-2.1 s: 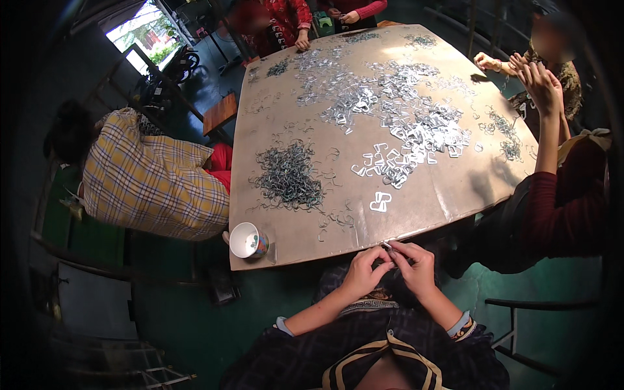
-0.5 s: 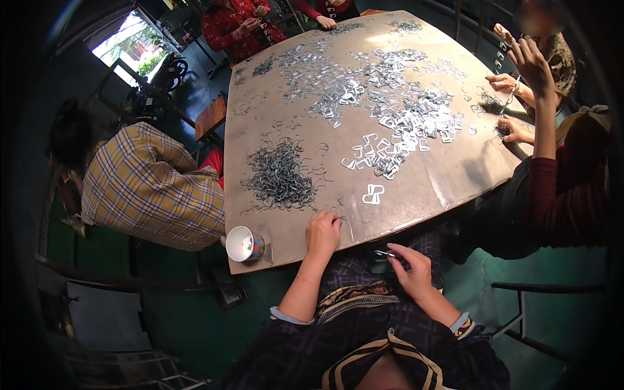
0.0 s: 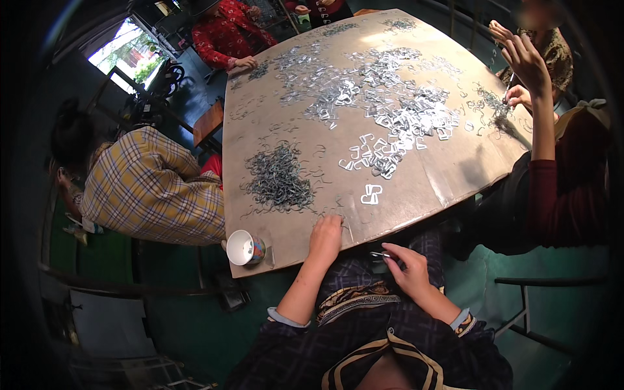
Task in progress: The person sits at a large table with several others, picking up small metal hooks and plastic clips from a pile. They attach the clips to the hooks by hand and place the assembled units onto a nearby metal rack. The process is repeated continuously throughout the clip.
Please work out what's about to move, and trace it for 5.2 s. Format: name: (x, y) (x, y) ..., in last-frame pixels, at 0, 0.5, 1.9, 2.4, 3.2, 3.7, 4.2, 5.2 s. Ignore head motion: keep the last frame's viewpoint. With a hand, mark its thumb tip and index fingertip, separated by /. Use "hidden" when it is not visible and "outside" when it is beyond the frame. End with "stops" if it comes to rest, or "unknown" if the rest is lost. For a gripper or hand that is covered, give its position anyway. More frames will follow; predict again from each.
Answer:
chain of linked metal hooks: (379, 256) (376, 256) (384, 266) (385, 254) (376, 252) (382, 243) (378, 249) (389, 257)
flat silver hook: (369, 199) (369, 199) (366, 198) (375, 211) (376, 239) hidden hidden hidden
left hand: (339, 227)/(338, 226) (339, 226)/(338, 223) (384, 269)/(381, 266) (384, 259)/(380, 256) (362, 246)/(358, 242) (316, 230)/(313, 229) (373, 253)/(372, 250) (387, 263)/(384, 257)
right hand: (387, 259)/(385, 245) (383, 260)/(382, 244) (376, 203)/(369, 191) (383, 216)/(378, 204) (388, 244)/(385, 231) (391, 246)/(390, 228) (385, 253)/(385, 233) (369, 189)/(371, 181)

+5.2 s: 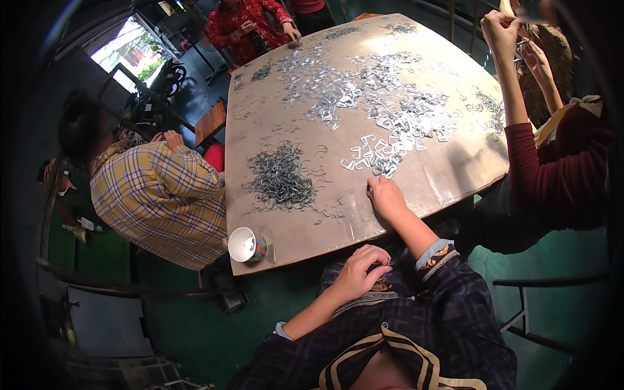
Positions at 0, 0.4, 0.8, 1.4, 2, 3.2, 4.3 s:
chain of linked metal hooks: (387, 263) hidden hidden hidden hidden (380, 244) (380, 242)
left hand: (386, 269)/(383, 264) (390, 264)/(387, 259) (389, 267)/(385, 262) (386, 269)/(381, 264) (383, 267)/(379, 263) (375, 246)/(371, 243) (344, 210)/(342, 207)
right hand: (371, 193)/(373, 185) (379, 189)/(377, 184) (382, 194)/(381, 193) (383, 195)/(384, 194) (393, 196)/(390, 191) (388, 242)/(384, 234) (392, 245)/(389, 237)

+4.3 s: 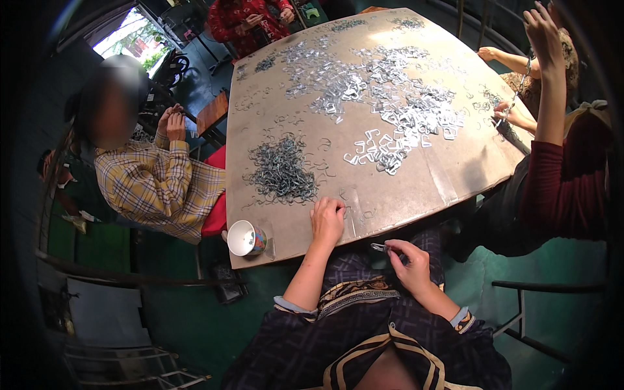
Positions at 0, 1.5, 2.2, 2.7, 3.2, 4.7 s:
left hand: (342, 210)/(340, 207) (376, 248)/(372, 244) (379, 251)/(373, 249) (385, 256)/(379, 255) (384, 260)/(378, 258) (387, 257)/(383, 254)
right hand: (392, 251)/(389, 243) (388, 249)/(390, 234) (387, 172)/(389, 151) (395, 202)/(392, 191) (406, 191)/(409, 180) (404, 205)/(400, 211)

